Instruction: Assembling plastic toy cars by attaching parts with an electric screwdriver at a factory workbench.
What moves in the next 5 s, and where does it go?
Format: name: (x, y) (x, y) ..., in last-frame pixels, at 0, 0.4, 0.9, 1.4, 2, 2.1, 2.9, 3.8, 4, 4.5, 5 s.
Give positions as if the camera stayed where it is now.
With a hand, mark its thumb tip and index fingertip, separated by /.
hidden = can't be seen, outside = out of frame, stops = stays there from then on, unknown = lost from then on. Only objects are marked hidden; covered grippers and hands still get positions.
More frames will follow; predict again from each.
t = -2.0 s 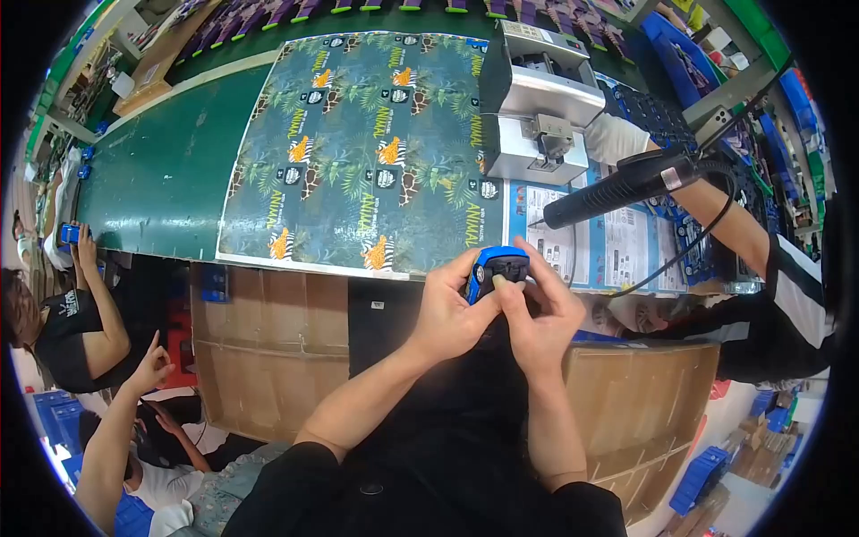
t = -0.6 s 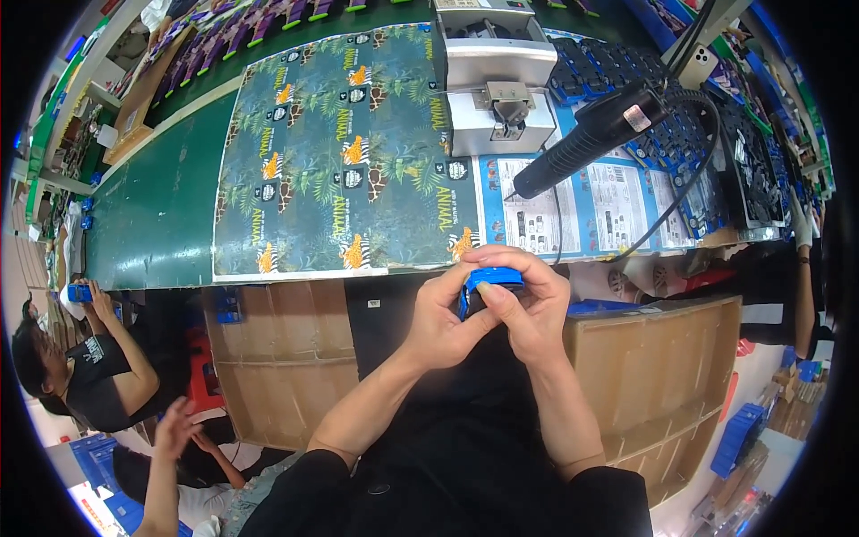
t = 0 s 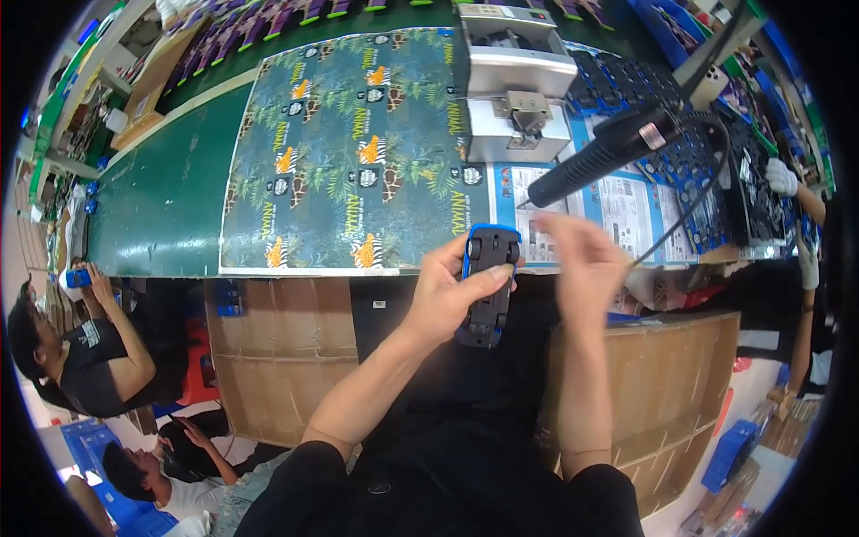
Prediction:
blue toy car: (489, 283) (455, 208) (466, 212) (469, 213) (468, 218) (468, 219) (440, 195) (441, 192) (444, 193) (445, 193) (423, 199)
black electric screwdriver: (604, 153) (593, 147) (593, 52) (607, 141) (581, 165) (581, 166) (624, 87) (568, 188) (538, 191) (529, 196) (608, 175)
left hand: (503, 273)/(506, 242) (471, 187)/(473, 175) (481, 196)/(478, 176) (485, 194)/(486, 176) (488, 204)/(489, 185) (488, 204)/(489, 185) (451, 201)/(443, 160) (459, 202)/(449, 160) (452, 188)/(452, 162) (449, 185)/(459, 161) (406, 174)/(434, 165)
right hand: (554, 226)/(549, 218) (598, 105)/(591, 93) (545, 16)/(548, 21) (652, 96)/(626, 82) (579, 143)/(575, 135) (578, 144)/(573, 136) (606, 40)/(602, 34) (560, 164)/(545, 157) (489, 215)/(503, 192) (470, 246)/(482, 205) (608, 150)/(604, 137)

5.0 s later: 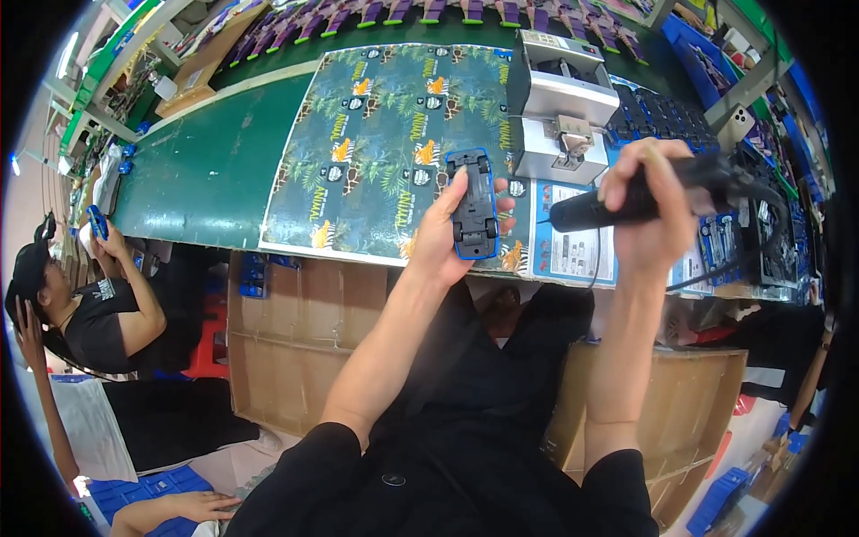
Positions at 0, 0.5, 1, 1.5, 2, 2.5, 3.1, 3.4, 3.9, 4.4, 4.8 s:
blue toy car: (472, 204) (481, 216) (506, 241) (489, 225) (455, 224) (454, 225) (457, 225) (459, 225) (454, 222) (440, 224) (420, 166)
black electric screwdriver: (642, 195) (633, 184) (633, 184) (633, 184) (641, 236) (588, 272) (577, 273) (573, 285) (562, 285) (552, 278) (638, 242)
left hand: (461, 179)/(486, 174) (443, 196)/(480, 186) (470, 229)/(496, 207) (464, 214)/(480, 197) (427, 190)/(471, 190) (431, 192)/(475, 198) (436, 191)/(478, 199) (443, 189)/(482, 197) (439, 190)/(481, 192) (436, 190)/(477, 194) (439, 195)/(448, 153)
right hand: (643, 172)/(641, 162) (573, 283)/(598, 261) (509, 286)/(498, 278) (609, 248)/(604, 250) (683, 212)/(670, 202) (613, 271)/(610, 249) (593, 288)/(587, 256) (559, 326)/(568, 288) (541, 337)/(559, 288) (564, 325)/(567, 268) (644, 223)/(644, 225)

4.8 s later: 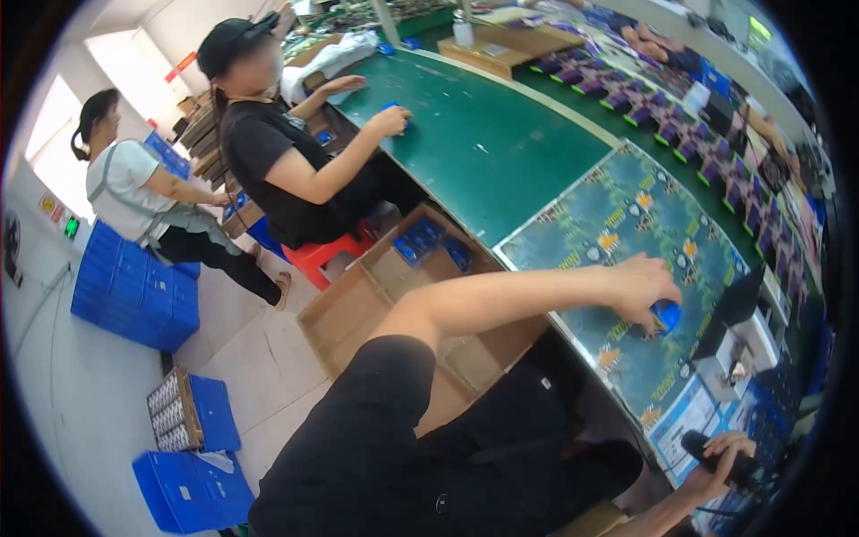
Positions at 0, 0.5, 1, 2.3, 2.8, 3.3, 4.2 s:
blue toy car: (663, 309) (533, 104) stops
black electric screwdriver: (721, 459) (726, 446) (733, 516) (770, 463) (791, 367) (754, 438) (731, 437)
left hand: (645, 331)/(671, 308) (501, 185)/(478, 154) (667, 380)/(688, 373) (669, 378)/(670, 385) (672, 381)/(673, 380) (670, 398)/(676, 390) (670, 405)/(670, 390)
right hand: (735, 450)/(732, 451) (731, 432)/(733, 429) (739, 504)/(742, 504) unknown

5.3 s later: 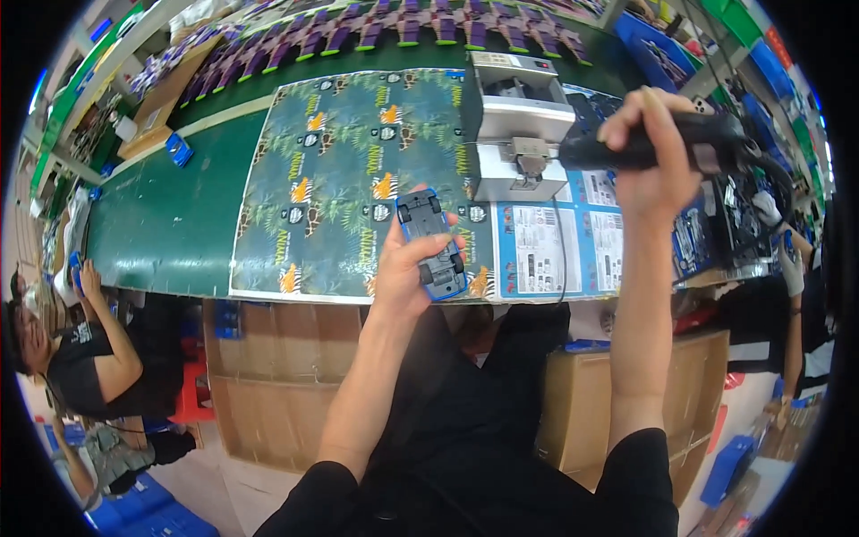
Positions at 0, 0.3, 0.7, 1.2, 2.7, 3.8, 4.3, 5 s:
black electric screwdriver: (651, 145) (613, 139) (611, 211) (557, 269) (618, 237) (616, 230) (610, 232) (731, 349)
blue toy car: (431, 244) (438, 250) (438, 249) (417, 251) (437, 252) (296, 237) (108, 243) hidden
left hand: (441, 239)/(422, 192) (449, 243)/(437, 214) (464, 240)/(450, 212) (463, 236)/(450, 215) (405, 214)/(442, 210) (348, 270)/(347, 205) (211, 250)/(176, 240) (622, 205)/(597, 176)
right hand: (647, 107)/(644, 102) (588, 101)/(588, 111) (620, 171)/(602, 169) (571, 257)/(548, 243) (599, 210)/(604, 213) (614, 200)/(611, 201) (607, 206)/(609, 211) (729, 361)/(725, 335)

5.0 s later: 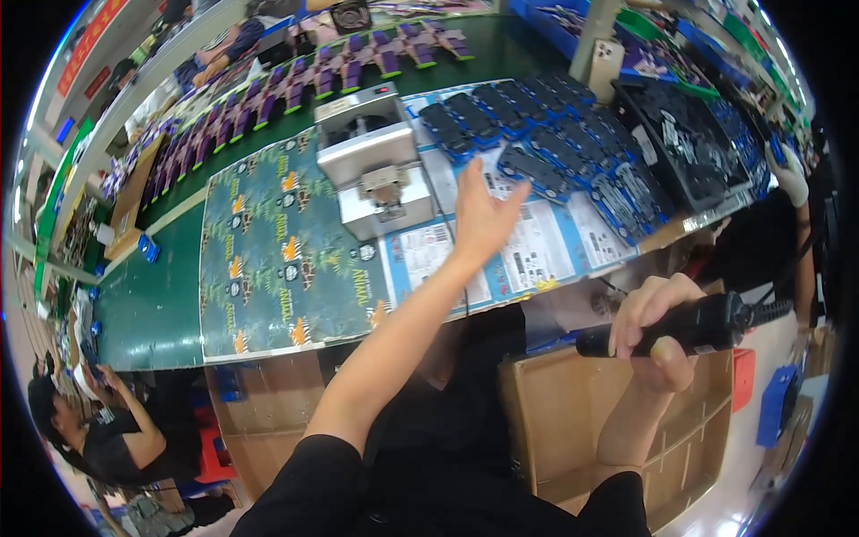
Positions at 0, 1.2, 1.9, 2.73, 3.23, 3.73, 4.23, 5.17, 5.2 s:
black electric screwdriver: (664, 330) (484, 229) (475, 201) (475, 201) (473, 192) (386, 144) (366, 235) (336, 256) (336, 258)
blue toy car: (534, 172) (349, 339) (364, 341) (378, 345) (345, 294) stops
left hand: (522, 191)/(490, 169) (365, 316)/(369, 304) (391, 332)/(387, 314) (396, 336)/(394, 306) (357, 270)/(360, 258) (361, 270)/(361, 256) stops
right hand: (657, 351)/(654, 313) (467, 244)/(517, 201) (362, 332)/(366, 299) (383, 317)/(377, 302) (456, 162)/(456, 149) (337, 125)/(345, 125) (387, 179)/(370, 190) (333, 235)/(331, 240) (332, 236)/(329, 240)

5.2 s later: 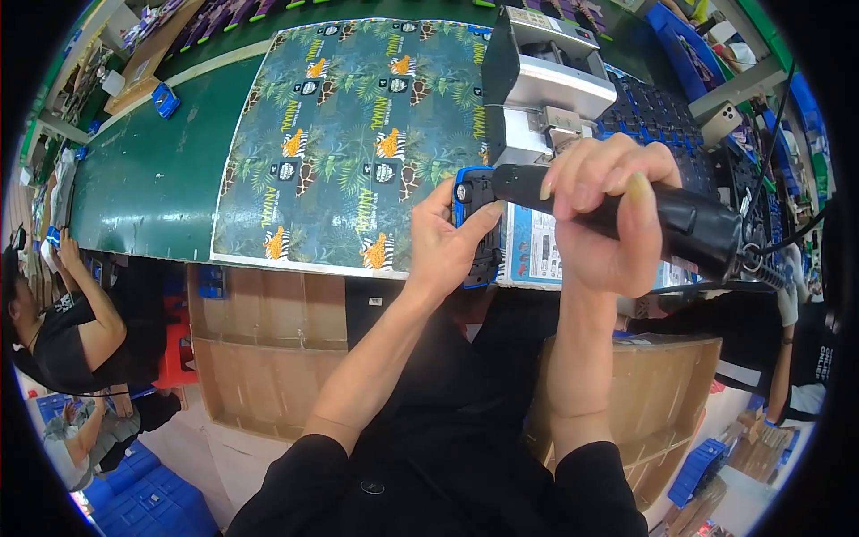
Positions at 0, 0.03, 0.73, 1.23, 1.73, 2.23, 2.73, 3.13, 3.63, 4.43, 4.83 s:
black electric screwdriver: (617, 211) (618, 213) (668, 134) (631, 267) (641, 288) (600, 288) (596, 292) (628, 313) (656, 268) (710, 344) (715, 363)
blue toy car: (478, 227) (477, 226) (478, 224) (463, 204) (462, 204) (460, 204) (461, 202) (461, 204) (387, 159) (80, 179) (80, 179)
left hand: (501, 209)/(495, 189) (500, 209)/(495, 189) (499, 242)/(492, 174) (486, 215)/(469, 164) unknown
right hand: (641, 191)/(617, 188) (640, 192)/(616, 187) (638, 80)/(637, 88) (664, 242)/(634, 240) (686, 292)/(656, 261) (572, 291)/(590, 270) (565, 309)/(588, 282) (648, 338)/(637, 291) (666, 240)/(667, 243) (720, 343)/(712, 319) (722, 373)/(732, 338)

